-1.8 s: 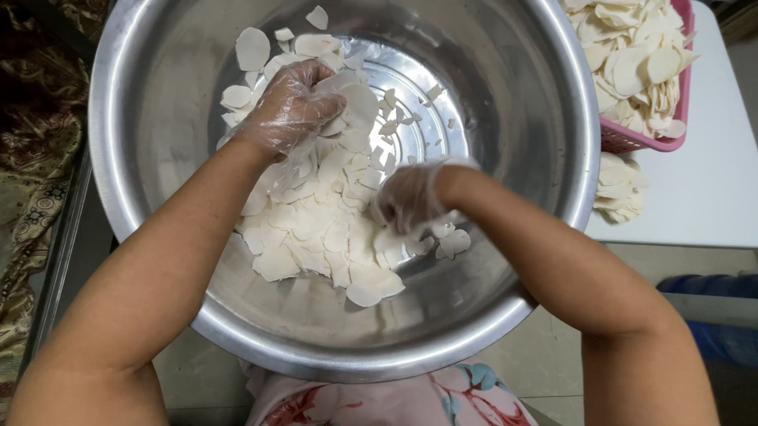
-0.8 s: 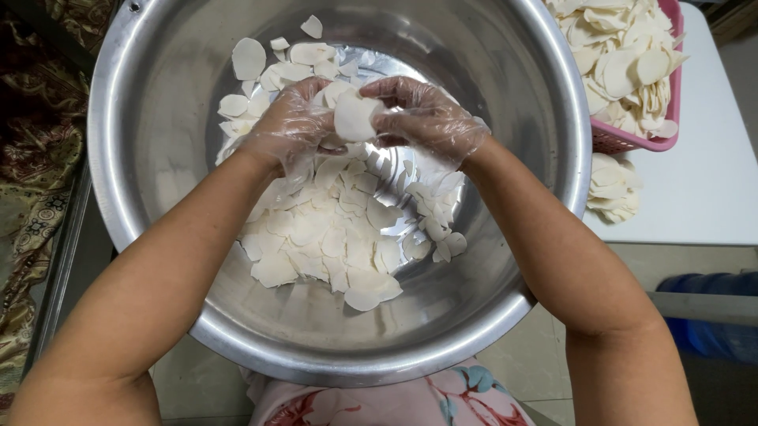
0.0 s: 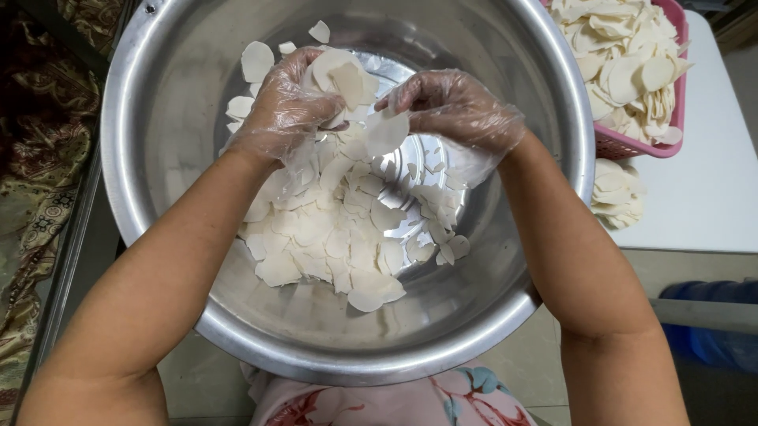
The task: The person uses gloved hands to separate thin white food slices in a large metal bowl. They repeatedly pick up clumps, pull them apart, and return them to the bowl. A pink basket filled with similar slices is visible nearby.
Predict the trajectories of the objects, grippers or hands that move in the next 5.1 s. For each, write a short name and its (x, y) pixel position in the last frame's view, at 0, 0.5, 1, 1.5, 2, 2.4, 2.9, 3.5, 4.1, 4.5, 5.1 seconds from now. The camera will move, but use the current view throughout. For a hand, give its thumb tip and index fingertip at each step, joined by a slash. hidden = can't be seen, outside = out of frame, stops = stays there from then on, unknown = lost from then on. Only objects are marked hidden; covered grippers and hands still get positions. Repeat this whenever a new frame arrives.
stack of thin white slices: (339, 83) (349, 96) (351, 98) (346, 98) (351, 96) (346, 93) (342, 89) (340, 88) (336, 71) (335, 75) (388, 108)
single thin white slice: hidden hidden hidden hidden hidden (380, 73) (387, 73) (408, 62) (614, 168) (656, 78) hidden
left hand: (340, 102)/(340, 65) (358, 110)/(345, 73) (355, 102)/(348, 86) (346, 87)/(340, 67) (339, 69)/(314, 61) (352, 103)/(348, 80) (345, 96)/(340, 70) (353, 100)/(337, 61) (342, 87)/(334, 49) (342, 91)/(334, 55) (389, 120)/(389, 83)
right hand: (402, 124)/(397, 115) (403, 83)/(412, 80) (393, 88)/(393, 83) (350, 133)/(360, 102) (386, 78)/(379, 92) (400, 74)/(396, 83) (404, 78)/(403, 84) (431, 59)/(423, 52) (631, 172)/(625, 168) (671, 94)/(672, 84) (431, 138)/(425, 78)

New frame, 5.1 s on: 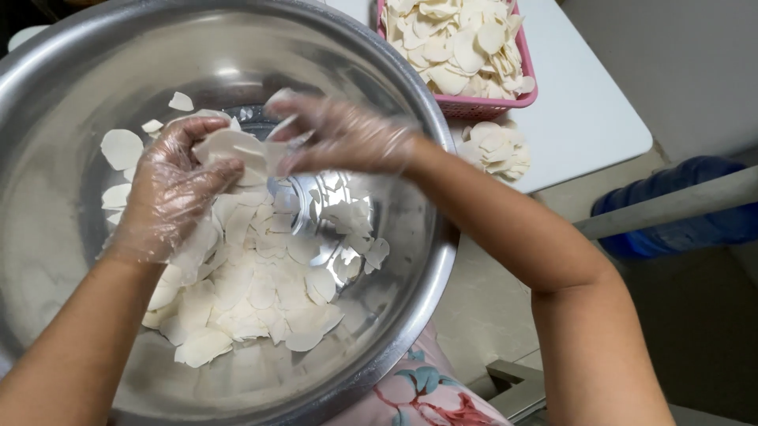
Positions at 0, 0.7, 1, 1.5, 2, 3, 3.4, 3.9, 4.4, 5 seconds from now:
stack of thin white slices: (235, 154) (335, 73) (503, 9) hidden hidden hidden hidden hidden hidden hidden
left hand: (239, 166)/(226, 130) (185, 123)/(192, 112) (184, 121)/(188, 116) (180, 122)/(186, 115) (122, 100)/(127, 93) (129, 120)/(133, 108) (152, 154)/(161, 135) (213, 223)/(214, 212) (240, 228)/(235, 227) (204, 209)/(213, 195)
right hand: (285, 170)/(257, 115) (338, 98)/(336, 66) (511, 18)/(516, 6) outside/(500, 22) (256, 223)/(242, 198) (257, 339)/(246, 328) (271, 293)/(239, 318) (294, 207)/(283, 186) (283, 232)/(270, 214) (277, 247)/(255, 235)

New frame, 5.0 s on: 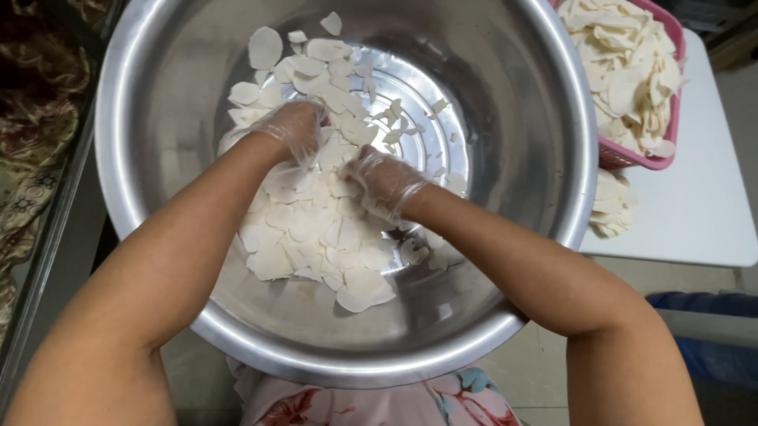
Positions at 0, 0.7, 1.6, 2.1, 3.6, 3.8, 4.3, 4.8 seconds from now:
handful of small white slice fragments: hidden hidden hidden hidden (421, 118) (415, 120) (431, 134) (428, 125)
left hand: (312, 141)/(322, 132) (330, 152)/(332, 133) (313, 80)/(315, 70) (313, 84)/(316, 73) (334, 105)/(337, 100) (343, 133)/(341, 130) (421, 114)/(419, 118) (410, 118)/(422, 112)
right hand: (364, 203)/(348, 183) (417, 136)/(414, 111) (398, 93)/(381, 93) (373, 107)/(363, 101) (459, 102)/(462, 110) (445, 141)/(433, 115) (440, 148)/(440, 130) (448, 145)/(449, 126)

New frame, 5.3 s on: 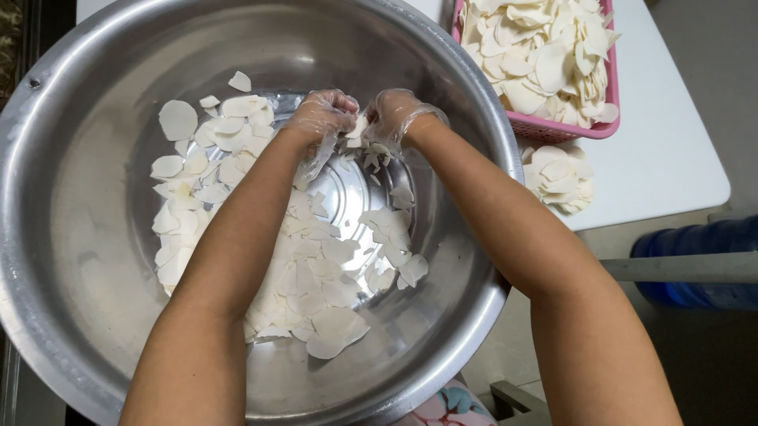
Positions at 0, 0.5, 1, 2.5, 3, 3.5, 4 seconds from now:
handful of small white slice fragments: (360, 133) (357, 141) (358, 148) (351, 136) (101, 73) (9, 203) hidden
left hand: (358, 121)/(357, 108) (349, 133)/(352, 120) (320, 151)/(318, 147) (356, 135)/(349, 132) (101, 85)/(83, 77) (23, 204)/(18, 203) (124, 168)/(122, 171)
right hand: (368, 136)/(367, 130) (377, 129)/(380, 129) (407, 165)/(396, 143) (380, 185)/(381, 140) (340, 147)/(346, 134) (370, 148)/(369, 143) (411, 157)/(419, 152)

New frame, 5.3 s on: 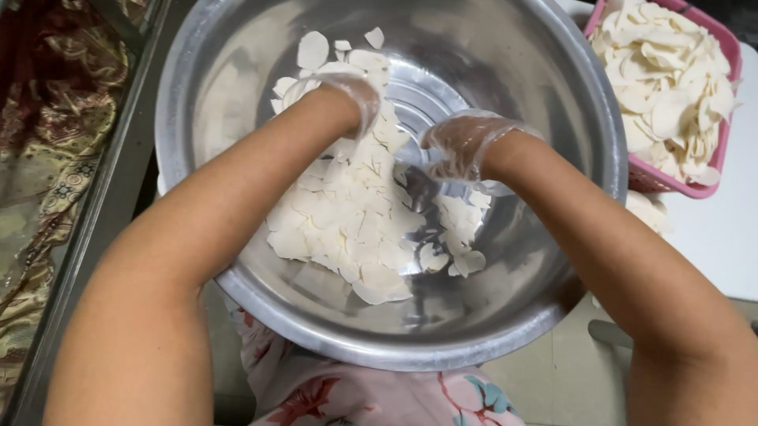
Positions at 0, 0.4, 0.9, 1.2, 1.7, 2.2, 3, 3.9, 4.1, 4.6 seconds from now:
handful of thin white slices: hidden hidden hidden (365, 135) (390, 112) (394, 88) (370, 63) (374, 68) (372, 81) (369, 70)
left hand: (350, 117)/(348, 123) (336, 146)/(342, 136) (341, 123)/(341, 136) (350, 149)/(349, 144) (402, 76)/(404, 78) (409, 102)/(412, 79) (392, 68)/(390, 42) (386, 73)/(383, 60) (384, 51)/(384, 53) (377, 53)/(382, 41)
right hand: (429, 175)/(425, 148) (378, 209)/(375, 196) (388, 235)/(378, 235) (395, 193)/(375, 192) (427, 117)/(419, 99) (434, 99)/(437, 74) (403, 139)/(398, 114) (370, 268)/(369, 253) (354, 285)/(340, 256) (370, 198)/(360, 175)

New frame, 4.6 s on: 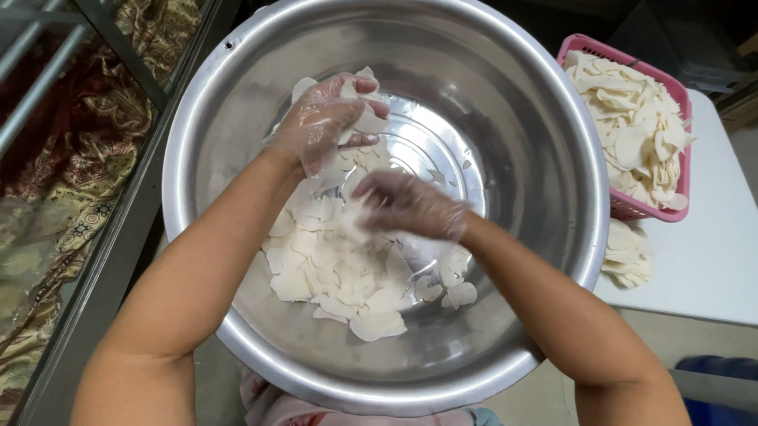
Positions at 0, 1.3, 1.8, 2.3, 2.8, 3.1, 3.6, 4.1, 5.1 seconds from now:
handful of thin white slices: (361, 116) (367, 118) (361, 103) (361, 110) (368, 118) (365, 119) (368, 120) (386, 130) (670, 126)
left hand: (368, 102)/(372, 93) (366, 110)/(370, 93) (354, 98)/(361, 77) (358, 101)/(361, 86) (373, 105)/(370, 92) (366, 120)/(368, 94) (362, 123)/(367, 92) (380, 121)/(391, 98) (352, 59)/(355, 60)
right hand: (364, 224)/(355, 204) (471, 91)/(440, 97) (450, 122)/(442, 92) (456, 116)/(432, 94) (422, 117)/(412, 116) (431, 128)/(419, 108) (460, 127)/(446, 102) (387, 136)/(392, 112) (682, 108)/(693, 95)

